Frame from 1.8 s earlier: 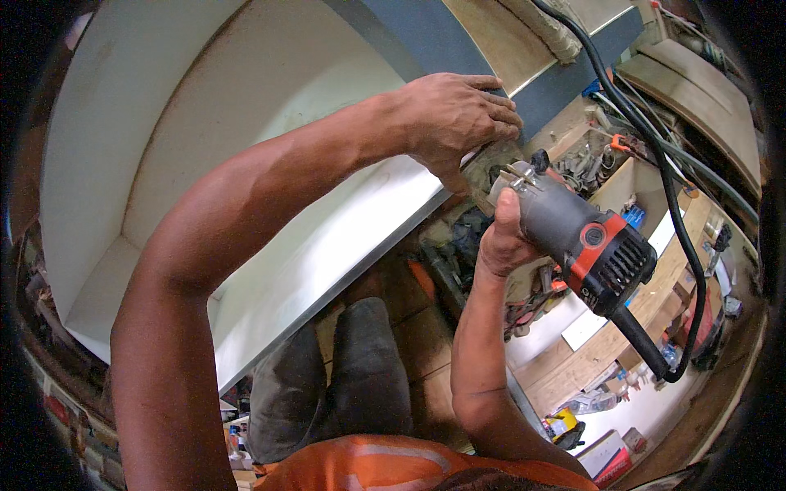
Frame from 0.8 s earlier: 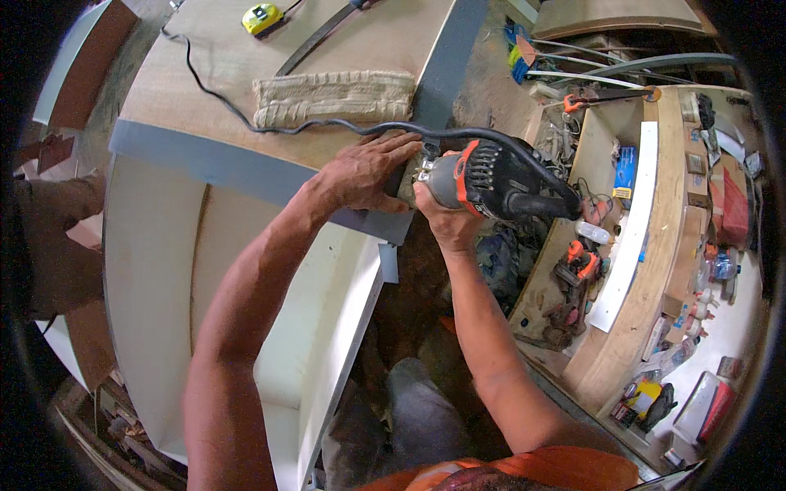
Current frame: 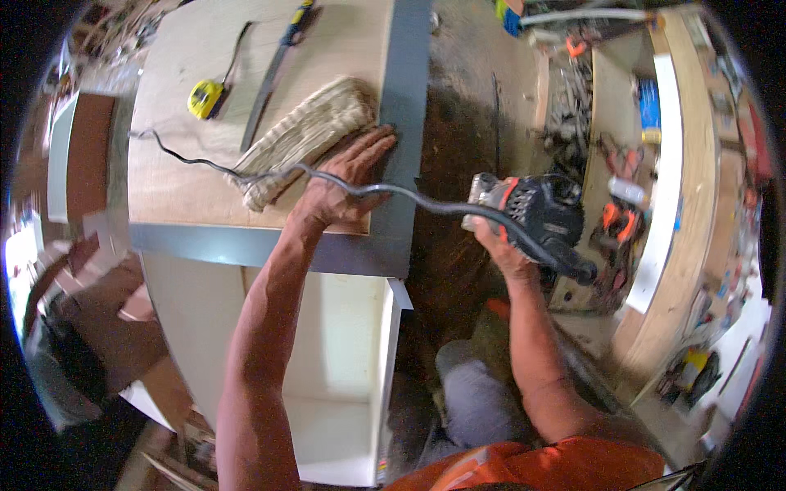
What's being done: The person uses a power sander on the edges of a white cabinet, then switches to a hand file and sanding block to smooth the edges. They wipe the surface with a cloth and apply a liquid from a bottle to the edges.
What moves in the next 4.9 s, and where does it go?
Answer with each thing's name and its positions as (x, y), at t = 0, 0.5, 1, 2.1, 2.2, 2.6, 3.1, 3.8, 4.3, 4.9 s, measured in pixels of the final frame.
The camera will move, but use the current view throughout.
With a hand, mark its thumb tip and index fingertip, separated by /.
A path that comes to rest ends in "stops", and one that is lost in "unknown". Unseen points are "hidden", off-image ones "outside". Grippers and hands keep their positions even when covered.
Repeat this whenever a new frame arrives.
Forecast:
grey and red corded trim router: (526, 212) (501, 267) (525, 192) (504, 213) (505, 213) (499, 217) (511, 216) (497, 169) (491, 167) (486, 165)
left hand: (385, 196)/(391, 137) (372, 173)/(368, 131) (366, 170)/(363, 134) (342, 166)/(333, 136) (338, 165)/(328, 135) (348, 166)/(334, 137) (360, 169)/(356, 130) (369, 158)/(373, 126) (384, 156)/(394, 133) (403, 158)/(402, 152)
right hand: (493, 208)/(496, 185) (494, 260)/(499, 242) (490, 205)/(499, 190) (493, 231)/(520, 212) (493, 230)/(521, 212) (487, 235)/(514, 216) (485, 228)/(505, 208) (437, 184)/(470, 141) (437, 185)/(469, 131) (437, 184)/(465, 129)

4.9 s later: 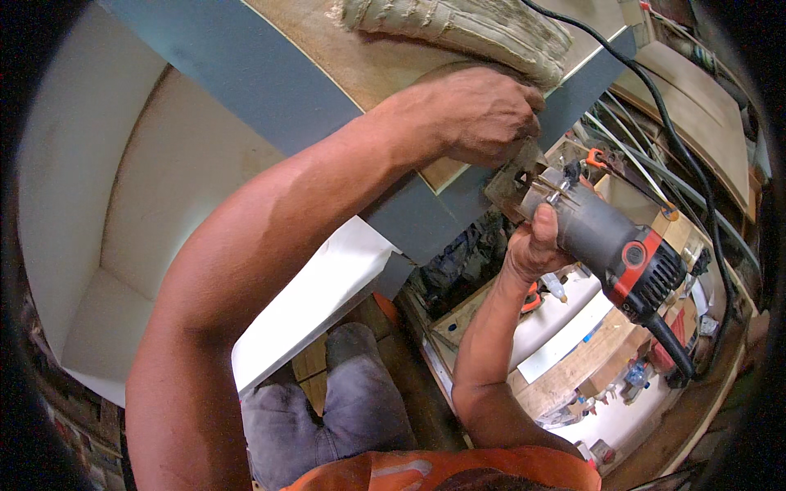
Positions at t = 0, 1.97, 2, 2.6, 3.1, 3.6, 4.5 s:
left hand: (516, 143)/(514, 136) (525, 144)/(522, 136) (525, 143)/(521, 136) (530, 143)/(521, 132) (503, 162)/(527, 126) (500, 181)/(516, 147) (494, 183)/(506, 151)
right hand: (546, 207)/(590, 186) (545, 205)/(591, 188) (545, 206)/(591, 188) (538, 206)/(592, 189) (559, 197)/(601, 192) (556, 197)/(599, 185) (548, 202)/(594, 189)

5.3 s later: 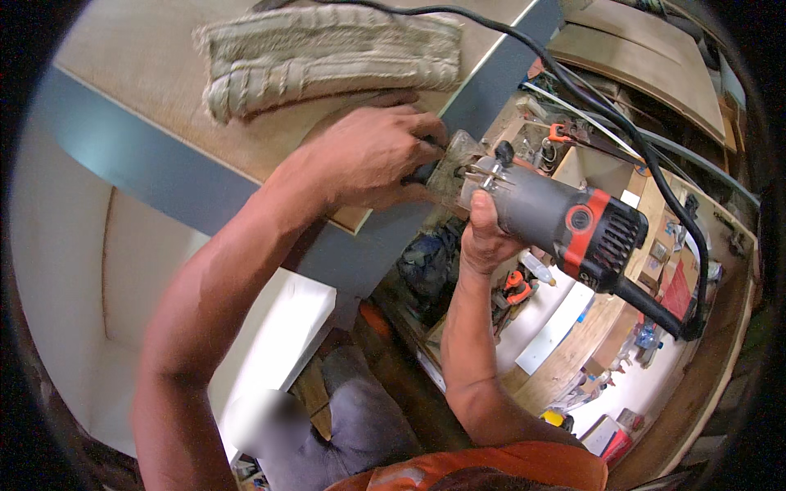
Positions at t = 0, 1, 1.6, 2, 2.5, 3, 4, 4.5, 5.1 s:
grey and red corded trim router: (547, 212) (567, 86) (590, 41) (592, 33) (593, 29) (584, 8) outside (575, 7) (578, 126)
left hand: (421, 194)/(432, 158) (394, 198)/(409, 159) (394, 203)/(410, 168) (395, 201)/(409, 169) (393, 201)/(408, 170) (391, 202)/(407, 172) (382, 196)/(402, 167) (384, 198)/(401, 167) (394, 186)/(408, 159)
right hand: (478, 193)/(532, 169) (520, 69)/(548, 72) (555, 23)/(581, 34) (558, 17)/(582, 26) (561, 12)/(585, 23) outside/(576, 2) outside outside/(568, 11) (552, 132)/(574, 125)

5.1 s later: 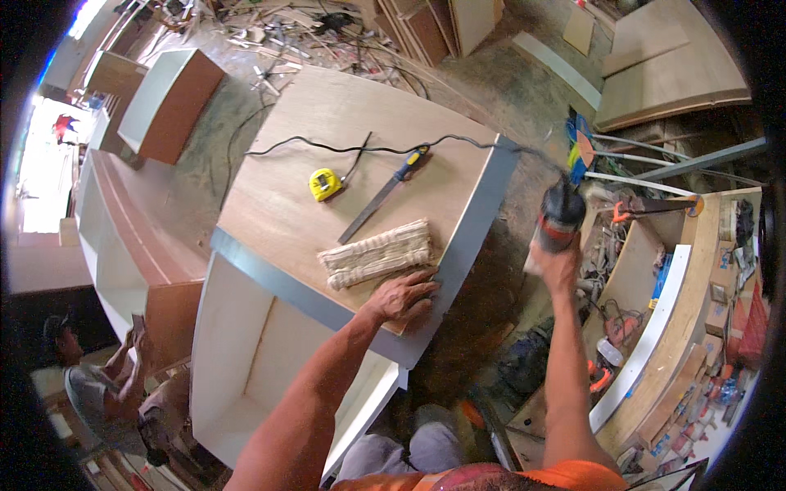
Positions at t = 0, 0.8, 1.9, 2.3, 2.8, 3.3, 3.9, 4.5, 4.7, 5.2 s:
grey and red corded trim router: (559, 223) (410, 407) (463, 417) (475, 410) (492, 401) (445, 221) (347, 125) hidden hidden hidden
hand file with blue and yellow handle: (386, 190) (386, 190) (386, 190) (386, 190) (386, 190) (386, 190) (386, 190) (392, 199) (404, 210) (496, 360)
left hand: (427, 303)/(436, 286) (392, 380)/(406, 383) (430, 302)/(422, 289) (425, 320)/(433, 311) (408, 317)/(408, 299) (347, 280)/(318, 266) (347, 294)/(318, 280) (341, 290)/(311, 276) stops
right hand: (534, 240)/(559, 223) (420, 435)/(433, 401) (450, 440)/(474, 417) (458, 433)/(483, 405) (473, 425)/(492, 401) (464, 256)/(474, 220) (366, 118)/(357, 109) (402, 185)/(399, 180) (425, 204)/(419, 195) (490, 350)/(488, 342)

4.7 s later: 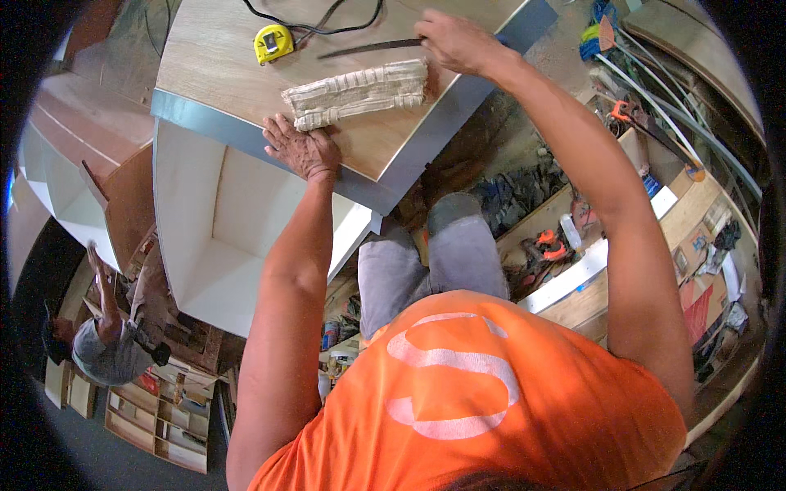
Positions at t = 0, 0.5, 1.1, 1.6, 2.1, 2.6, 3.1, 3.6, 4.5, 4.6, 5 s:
hand file with blue and yellow handle: (399, 44) (475, 224) (460, 214) (454, 211) (463, 200) (463, 188) (455, 182) (454, 186) (446, 188) (449, 187) (453, 183)
right hand: (427, 42)/(420, 30) (474, 216)/(470, 202) (444, 196)/(445, 183) (437, 194)/(439, 183) (445, 182)/(448, 189) (443, 174)/(447, 180) (434, 166)/(440, 173) (434, 169)/(439, 177) (427, 170)/(432, 177) (429, 168)/(434, 175) (435, 165)/(440, 172)

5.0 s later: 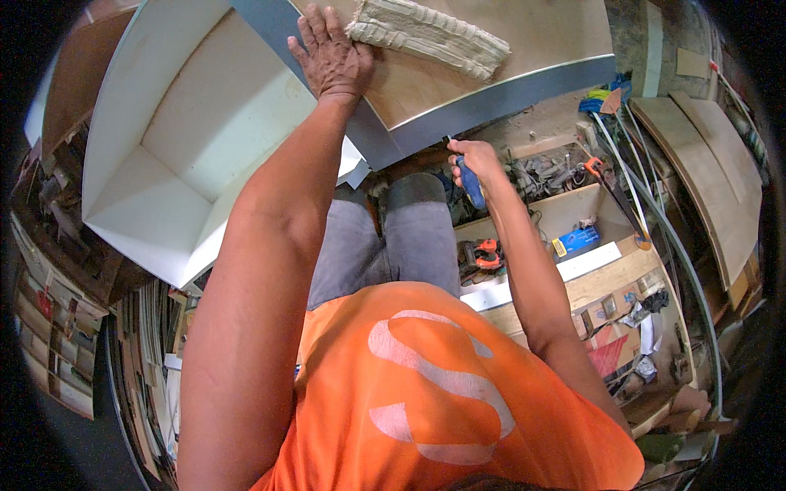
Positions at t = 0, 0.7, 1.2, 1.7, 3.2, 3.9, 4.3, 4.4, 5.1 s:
hand file with blue and yellow handle: (462, 166) (455, 177) (460, 167) (437, 150) (420, 202) (445, 133) (413, 163) (410, 168) (399, 206)
left hand: (360, 41)/(331, 6) (359, 42)/(331, 7) (356, 42)/(330, 9) (352, 37)/(322, 6) (495, 91)/(535, 74) (540, 67)/(567, 55) (539, 84)/(569, 58) (537, 82)/(568, 55) (381, 159)/(389, 135)
right hand: (450, 141)/(450, 149) (443, 152)/(443, 161) (457, 142)/(457, 157) (441, 128)/(435, 138) (431, 195)/(422, 190) (445, 124)/(458, 124) (418, 154)/(410, 155) (413, 157)/(408, 157) (403, 198)/(402, 195)

